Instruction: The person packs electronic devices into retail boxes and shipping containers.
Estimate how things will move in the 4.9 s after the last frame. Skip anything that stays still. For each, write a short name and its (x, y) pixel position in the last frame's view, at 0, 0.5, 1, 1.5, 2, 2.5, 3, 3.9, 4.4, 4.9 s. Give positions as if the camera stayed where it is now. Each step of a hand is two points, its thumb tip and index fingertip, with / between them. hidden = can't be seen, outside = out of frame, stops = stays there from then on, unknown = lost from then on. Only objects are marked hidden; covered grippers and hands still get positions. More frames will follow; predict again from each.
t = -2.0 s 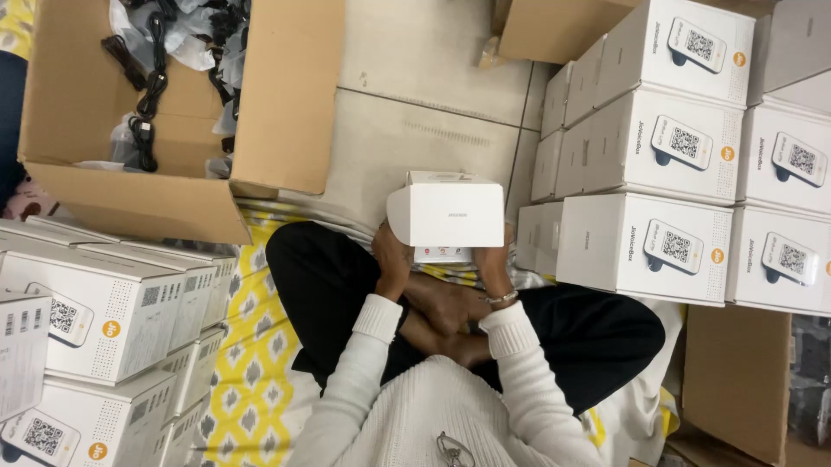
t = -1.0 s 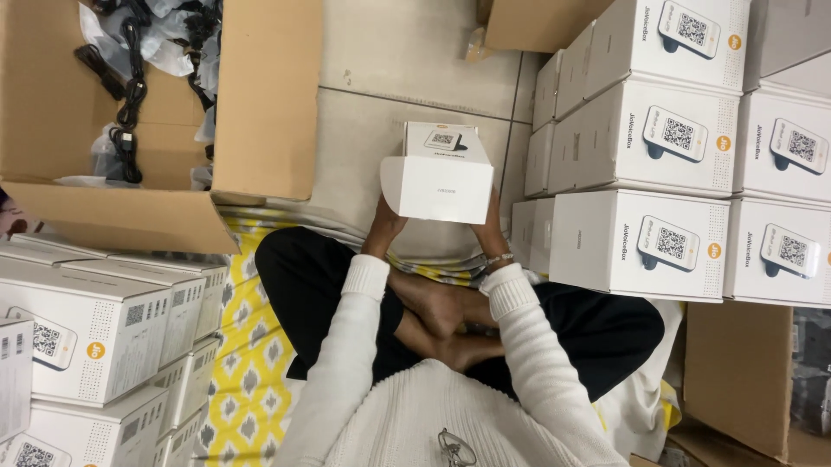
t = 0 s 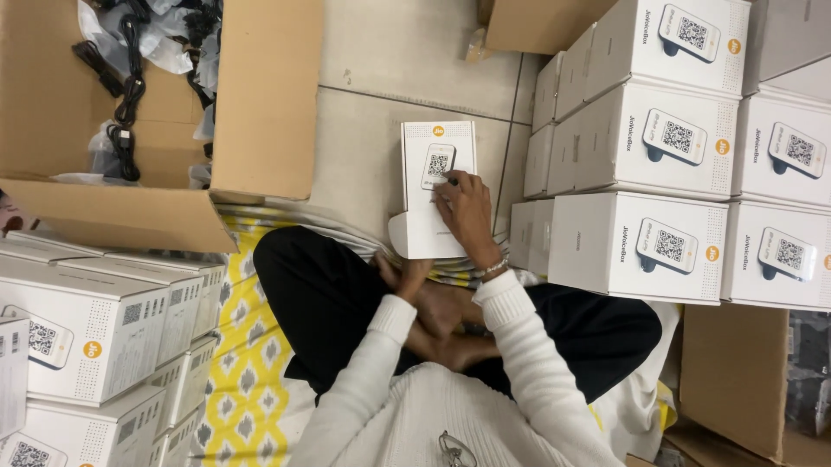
white JioVoiceBox retail box: (436, 185) (442, 190) (438, 162) (447, 134) (447, 138) (413, 200) outside hidden hidden hidden
white JioVoiceBox retail box: (13, 374) (13, 374) (13, 374) (13, 374) (13, 374) (13, 374) (13, 374) (13, 374) outside (233, 270)
left hand: (431, 252)/(406, 239) (425, 206)/(411, 185) (403, 158)/(402, 149) (416, 97)/(425, 104) (425, 137)/(408, 112) (377, 216)/(363, 213) (620, 188)/(563, 109) outside outside (164, 349)/(102, 310)
right hand: (437, 199)/(437, 189) (461, 195)/(473, 180) (491, 150)/(474, 153) (489, 136)/(492, 100) (480, 146)/(490, 127) (431, 227)/(472, 197) outside (283, 347)/(267, 323) (45, 414)/(18, 337) (287, 289)/(291, 222)

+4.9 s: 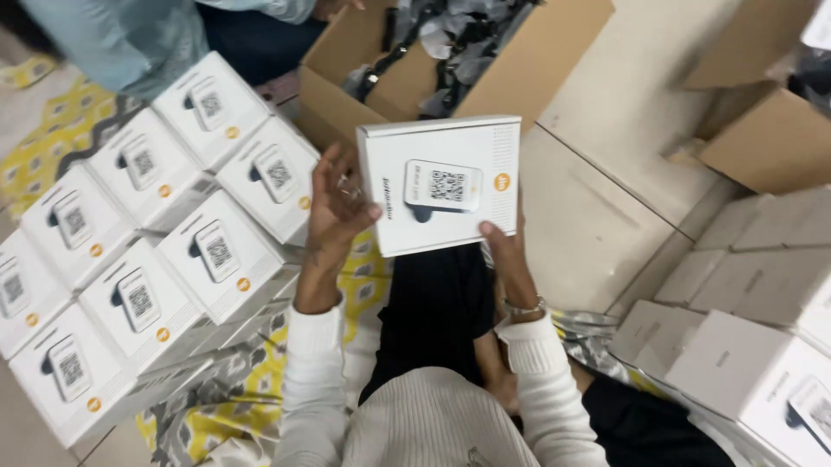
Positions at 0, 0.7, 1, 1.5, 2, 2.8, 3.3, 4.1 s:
white JioVoiceBox retail box: (441, 184) (568, 253) (616, 271) (628, 256) (612, 242) (649, 294) (670, 295) (601, 296)
plastic-wrapped QR speaker device: hidden hidden hidden hidden hidden outside outside (626, 302)
left hand: (377, 208)/(345, 155) (542, 269)/(509, 250) (586, 315)/(592, 297) (572, 284)/(578, 260) (560, 281)/(562, 262) (560, 300)/(559, 282) (581, 294)/(581, 282) (558, 298)/(569, 286)
right hand: (482, 222)/(499, 176) (621, 268)/(653, 251) (605, 323)/(641, 297) (697, 240)/(768, 244) (669, 331)/(674, 294) outside outside (594, 339)/(654, 294)

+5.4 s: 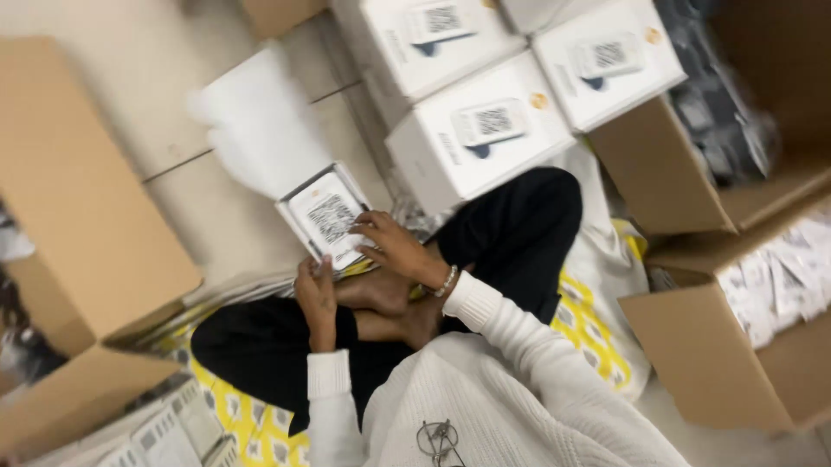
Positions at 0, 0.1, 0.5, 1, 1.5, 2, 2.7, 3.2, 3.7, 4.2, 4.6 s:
white JioVoiceBox retail box: (325, 218) (377, 249) (377, 249) (377, 249) (377, 249) (377, 249) (377, 249) (377, 249) (363, 234) (387, 223) (365, 211)
plastic-wrapped QR speaker device: (328, 218) (391, 255) (391, 255) (391, 255) (391, 255) (391, 255) (391, 255) hidden hidden hidden hidden
white QR code card: hidden hidden hidden hidden hidden outside (458, 241) (369, 246) (356, 244) hidden hidden
left hand: (326, 259)/(309, 256) (321, 273)/(294, 269) (507, 293)/(523, 272) (623, 295)/(665, 284) (622, 289)/(662, 276) (627, 278)/(664, 263) (432, 273)/(419, 247) (345, 240)/(342, 221) (291, 208)/(292, 204) (356, 265)/(318, 257) (357, 260)/(321, 247)
right hand: (366, 249)/(359, 230) (412, 250)/(405, 230) (823, 251)/outside (733, 214)/(761, 210) (777, 246)/(782, 254) outside (509, 261)/(498, 258) (389, 254)/(390, 231) (353, 193)/(368, 159) (419, 235)/(421, 226) (400, 223)/(402, 203)

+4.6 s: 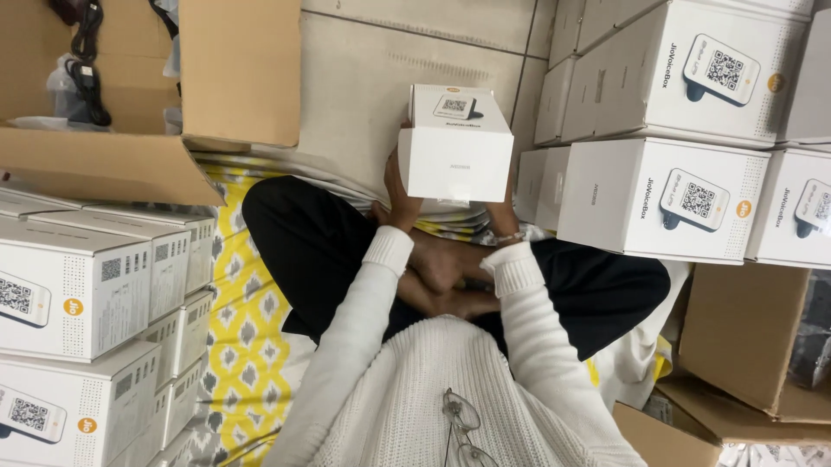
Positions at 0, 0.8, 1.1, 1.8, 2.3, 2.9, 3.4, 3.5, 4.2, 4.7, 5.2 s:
white JioVoiceBox retail box: (457, 145) (450, 140) (448, 136) (449, 118) (451, 72) (449, 56) (429, 100) (420, 119) (494, 153) (823, 152) (789, 181)
left hand: (432, 188)/(407, 154) (441, 204)/(410, 163) (426, 218)/(412, 219) (423, 113)/(412, 91) outside/(416, 48) (409, 30)/(403, 32) (417, 143)/(404, 96) (398, 138)/(386, 119) (401, 189)/(437, 130) (787, 133)/(801, 86) (509, 187)/(508, 153)
right hand: (484, 179)/(495, 162) (447, 152)/(449, 150) (442, 170)/(454, 153) (490, 112)/(497, 99) (499, 60)/(496, 30) (497, 41)/(501, 11) (465, 103)/(468, 84) (460, 116)/(483, 89) (526, 252)/(520, 201) outside (779, 249)/(801, 227)

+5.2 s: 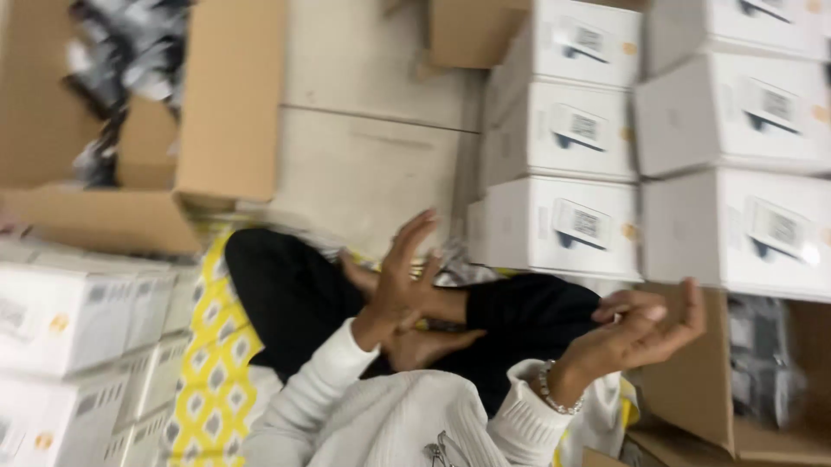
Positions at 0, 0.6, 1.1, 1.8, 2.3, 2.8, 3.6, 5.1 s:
white JioVoiceBox retail box: outside outside outside (367, 210) (397, 225) (394, 234) (397, 233) hidden
left hand: (438, 251)/(433, 222) outside unknown
right hand: (665, 302)/(689, 284) (101, 403)/(85, 376) outside (406, 183)/(409, 167) (385, 279)/(381, 238) (398, 289)/(389, 258) (392, 184)/(407, 163) (771, 254)/outside

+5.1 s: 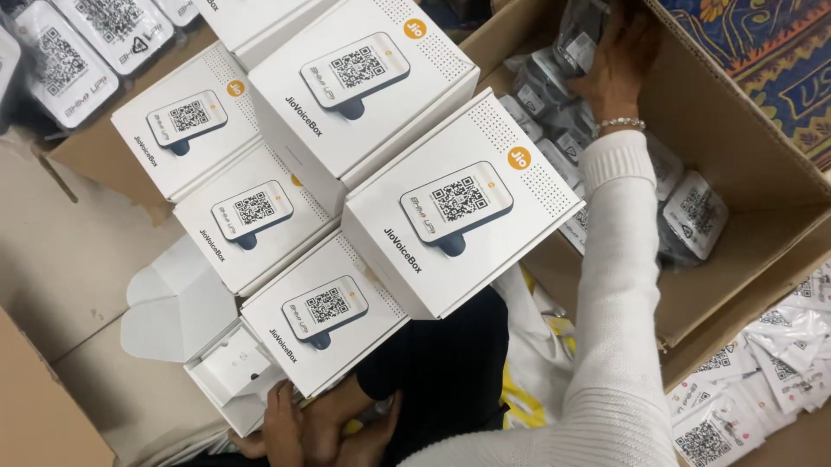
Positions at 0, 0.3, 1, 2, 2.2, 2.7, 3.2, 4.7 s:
white JioVoiceBox retail box: hidden hidden (293, 318) (293, 318) (293, 318) (294, 327) (325, 333) (280, 343)
plastic-wrapped QR speaker device: (587, 39) (661, 92) (356, 428) (240, 364) (241, 355) (257, 366) hidden hidden
right hand: (565, 88)/(616, 5) (621, 149)/(724, 74) outside (267, 431)/(234, 422) (253, 413)/(234, 395) (241, 289)/(251, 282) (333, 359)/(329, 348) (232, 368)/(251, 348)

